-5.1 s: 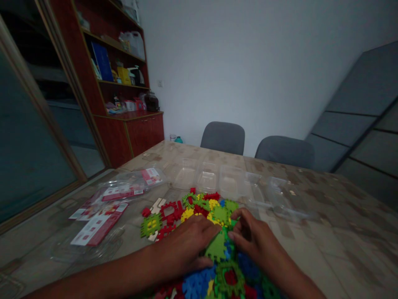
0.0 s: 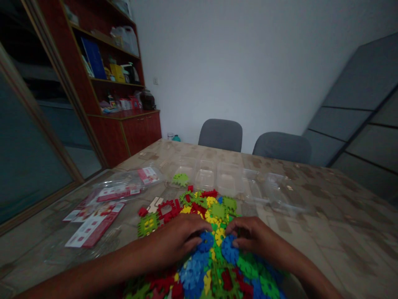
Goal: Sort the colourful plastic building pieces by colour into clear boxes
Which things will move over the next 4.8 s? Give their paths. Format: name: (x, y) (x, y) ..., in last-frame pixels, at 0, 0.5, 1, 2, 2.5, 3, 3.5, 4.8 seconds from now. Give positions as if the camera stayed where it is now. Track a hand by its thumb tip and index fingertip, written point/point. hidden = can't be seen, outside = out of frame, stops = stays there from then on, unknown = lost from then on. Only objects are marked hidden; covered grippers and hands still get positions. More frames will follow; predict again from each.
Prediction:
blue snowflake disc: (230, 249) (232, 251) (234, 252) (232, 240) (238, 216) (233, 180) (229, 185) (229, 185)
left hand: (201, 243)/(213, 239) (183, 232)/(189, 229) (175, 274)/(204, 246) unknown
right hand: (237, 246)/(228, 240) (213, 252)/(211, 233) (245, 261)/(235, 252) (231, 237)/(234, 239) (237, 210)/(238, 214) (234, 178)/(232, 180) (235, 205)/(232, 208) (242, 247)/(237, 244)

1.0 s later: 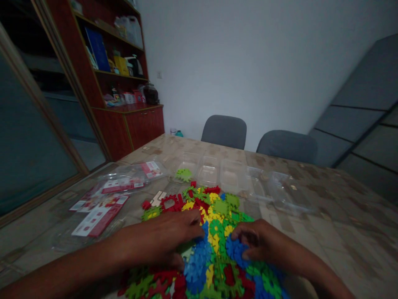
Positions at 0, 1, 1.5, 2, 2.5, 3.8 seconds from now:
blue snowflake disc: (236, 248) (235, 236) (241, 213) (237, 177) (232, 182) (232, 182)
right hand: (248, 258)/(237, 248) (234, 233)/(237, 236) (241, 207)/(242, 211) (237, 175)/(235, 177) (238, 202)/(235, 205) (244, 243)/(239, 240)

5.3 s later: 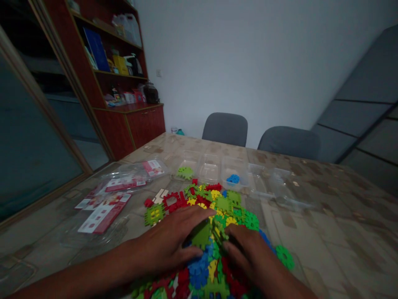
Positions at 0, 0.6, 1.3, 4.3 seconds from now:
lime green square piece: (201, 235) (214, 242) (201, 204) (186, 173)
left hand: (199, 257)/(215, 216) (219, 266)/(228, 224) (200, 218)/(204, 190) (187, 166)/(189, 162)
right hand: (225, 248)/(228, 254) (221, 234)/(214, 240) (228, 239)/(225, 244) (236, 246)/(225, 240)

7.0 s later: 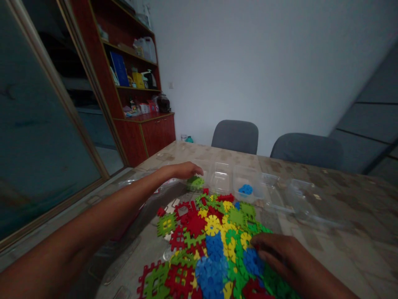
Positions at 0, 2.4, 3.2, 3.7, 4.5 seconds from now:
green snowflake disc: hidden (235, 241) hidden hidden (224, 238)
green snowflake disc: hidden (268, 277) (271, 271) (274, 267) (276, 265)
left hand: (199, 180)/(202, 176) (219, 265)/(228, 259) (221, 250)/(229, 248) (217, 241)/(211, 241) (219, 238)/(222, 241)
right hand: (259, 252)/(251, 256) (279, 290)/(262, 268) (281, 282)/(266, 267) (281, 273)/(279, 273) (291, 274)/(273, 268)

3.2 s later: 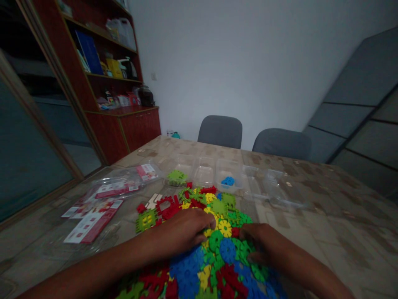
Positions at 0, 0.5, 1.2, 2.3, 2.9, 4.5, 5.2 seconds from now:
green snowflake disc: hidden hidden (204, 226) (203, 213) (197, 180) stops
green snowflake disc: (245, 250) (247, 246) (250, 244) (250, 241) (245, 222) (207, 171) (207, 171)
left hand: (202, 238)/(209, 235) (198, 230)/(192, 231) (200, 228)/(203, 229) (201, 213)/(205, 212) (195, 181)/(201, 178) (197, 232)/(200, 223) (184, 234)/(194, 229)
right hand: (254, 258)/(242, 248) (254, 251)/(252, 251) (262, 251)/(248, 248) (249, 250)/(251, 251) (234, 224)/(244, 230) (238, 246)/(231, 240) (229, 254)/(221, 238)

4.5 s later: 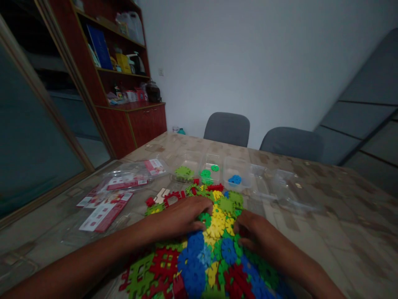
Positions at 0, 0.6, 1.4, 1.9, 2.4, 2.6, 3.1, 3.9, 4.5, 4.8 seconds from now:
blue snowflake disc: (229, 250) (232, 243) (234, 239) (223, 245) (220, 252) (226, 241) (252, 197) (237, 180) stops
blue snowflake disc: (196, 243) (196, 243) (200, 254) (190, 249) (193, 243) (194, 241) (217, 200) hidden hidden hidden
left hand: (204, 228)/(208, 219) (193, 230)/(202, 226) (190, 265)/(199, 258) (172, 255)/(187, 252) unknown
right hand: (246, 244)/(239, 239) (236, 252)/(228, 236) (232, 240)/(230, 239) (222, 251)/(216, 247) (223, 262)/(218, 250) (226, 248)/(221, 235) (251, 196)/(248, 194) (250, 216)/(248, 218) (234, 232)/(231, 237) (221, 260)/(209, 243)

